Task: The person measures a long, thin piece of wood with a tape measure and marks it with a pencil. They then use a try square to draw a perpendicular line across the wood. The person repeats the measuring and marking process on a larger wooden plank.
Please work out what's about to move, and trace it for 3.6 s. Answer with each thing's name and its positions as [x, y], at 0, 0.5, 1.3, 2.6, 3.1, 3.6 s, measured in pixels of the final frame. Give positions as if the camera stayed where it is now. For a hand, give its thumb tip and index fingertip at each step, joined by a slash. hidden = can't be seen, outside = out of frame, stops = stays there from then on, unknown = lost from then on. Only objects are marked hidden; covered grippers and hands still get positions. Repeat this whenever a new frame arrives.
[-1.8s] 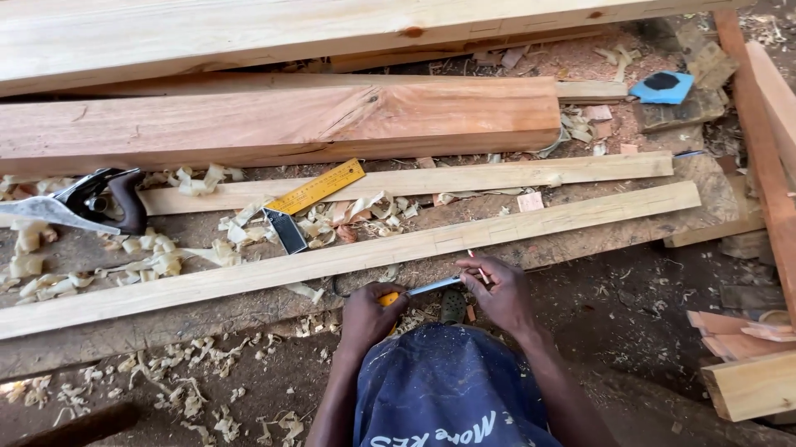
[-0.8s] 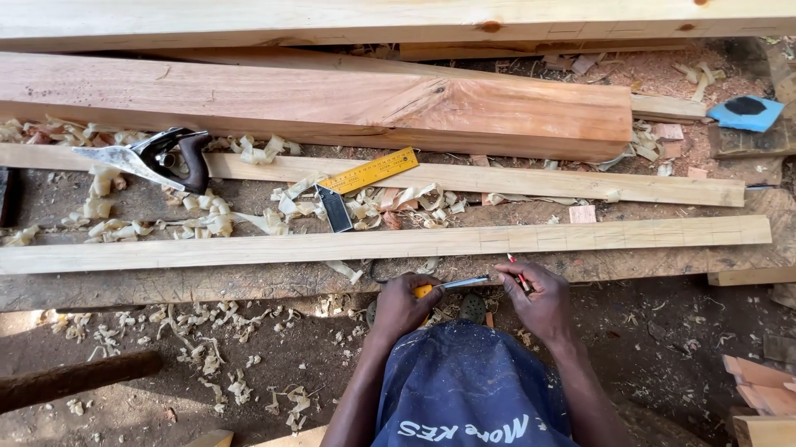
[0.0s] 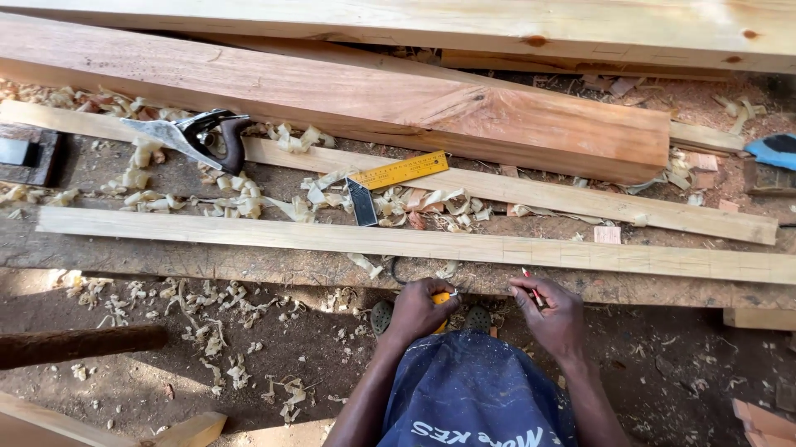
yellow tape measure: [440, 302] [439, 308] [444, 308] [423, 255] [413, 251] [444, 239]
red pencil: [532, 289] [528, 288] [524, 278] outside outside outside
left hand: [456, 304]/[454, 299] [459, 299]/[452, 290] [466, 295]/[451, 287] [461, 255]/[442, 252] [443, 250]/[427, 245] [491, 243]/[479, 235]
right hand: [516, 291]/[514, 284] [510, 289]/[508, 278] [505, 280]/[503, 269] outside [792, 271]/outside outside

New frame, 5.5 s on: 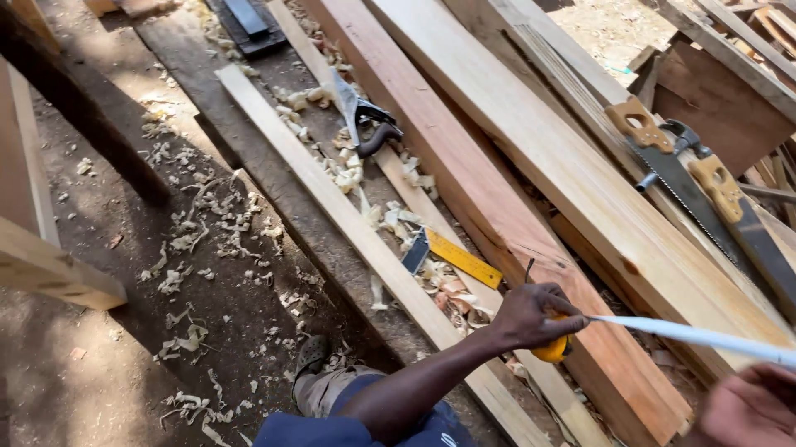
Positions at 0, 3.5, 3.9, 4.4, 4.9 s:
yellow tape measure: [552, 340] hidden hidden hidden [528, 276]
left hand: [583, 321]/[580, 315] [475, 86]/[472, 99] [472, 62]/[465, 98] [470, 59]/[465, 96] [480, 84]/[475, 104]
right hand: outside/[787, 374] [563, 168]/[570, 175] [557, 169]/[562, 174] [548, 166]/[553, 171] [534, 252]/[527, 257]

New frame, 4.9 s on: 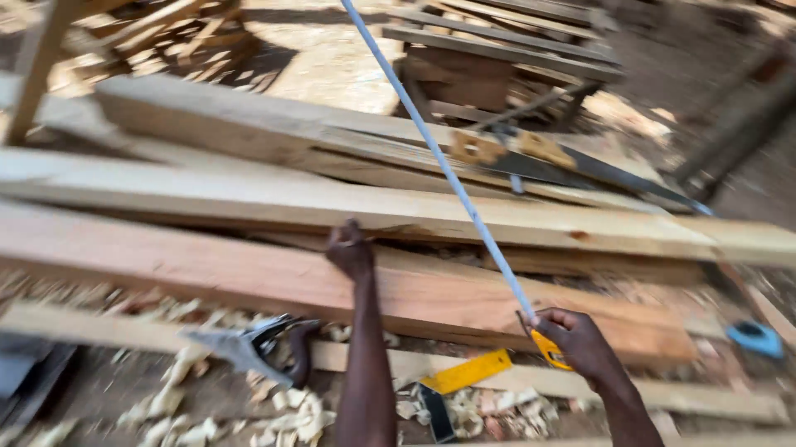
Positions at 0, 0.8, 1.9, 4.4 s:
yellow tape measure: [551, 348] [595, 412] [529, 303] outside
left hand: [348, 219]/[357, 235] [656, 397]/[602, 320] [572, 292]/[562, 291] outside
right hand: [533, 323]/[530, 330] [624, 392]/[617, 387] [696, 267]/[683, 267] [163, 258]/[165, 275]

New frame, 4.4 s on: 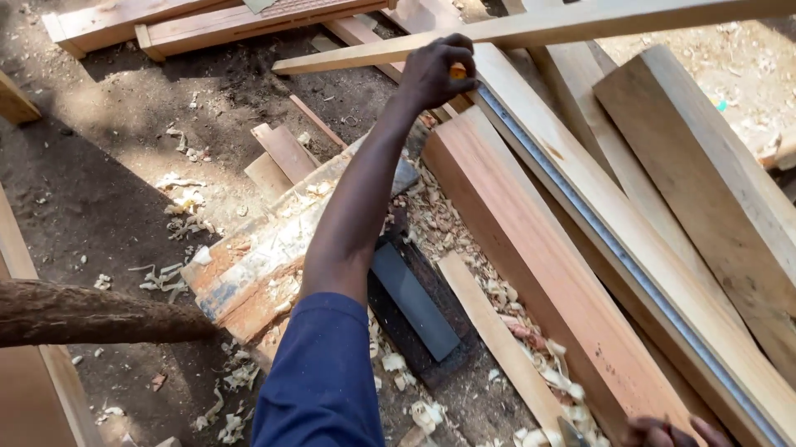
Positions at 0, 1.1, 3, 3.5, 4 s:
yellow tape measure: [456, 72] [465, 70] [536, 177] outside outside
left hand: [484, 83]/[473, 79] [484, 81]/[470, 68] [572, 205]/[571, 188] outside outside
right hand: [670, 400]/[637, 397] [491, 98]/[496, 101] unknown

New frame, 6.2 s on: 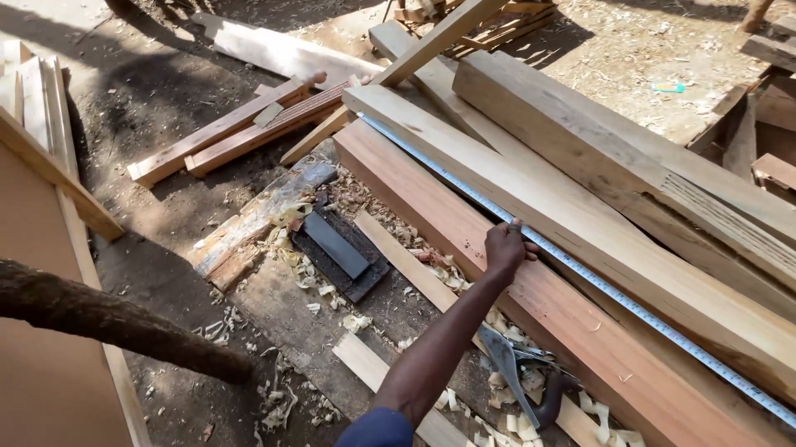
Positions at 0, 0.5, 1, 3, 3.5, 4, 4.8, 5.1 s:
left hand: [516, 216]/[530, 231] [531, 218]/[545, 239] [534, 215]/[544, 236] [536, 211]/[548, 234] [533, 208]/[547, 230] [536, 209]/[546, 229] [534, 208]/[539, 227] [534, 208]/[539, 227]

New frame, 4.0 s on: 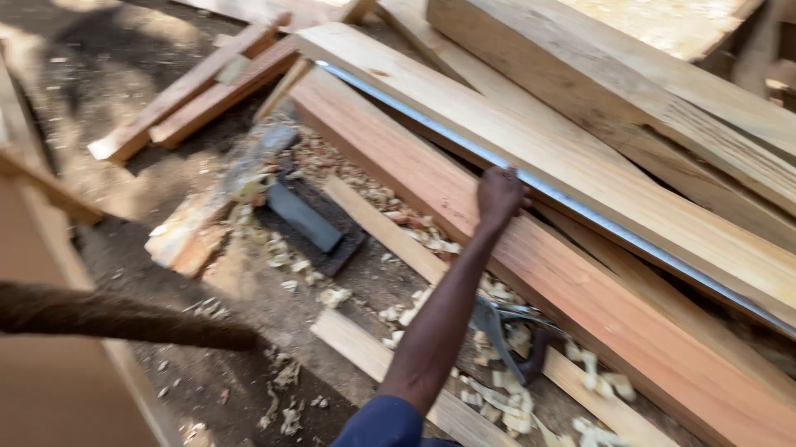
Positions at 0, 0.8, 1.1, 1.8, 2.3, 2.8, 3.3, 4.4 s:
yellow tape measure: hidden outside outside outside outside outside outside [541, 331]
left hand: [512, 166]/[525, 187] [509, 165]/[516, 186] [509, 166]/[516, 187] [509, 166]/[516, 186] [508, 166]/[517, 187] [522, 199]/[525, 219] outside [573, 357]/[569, 339]

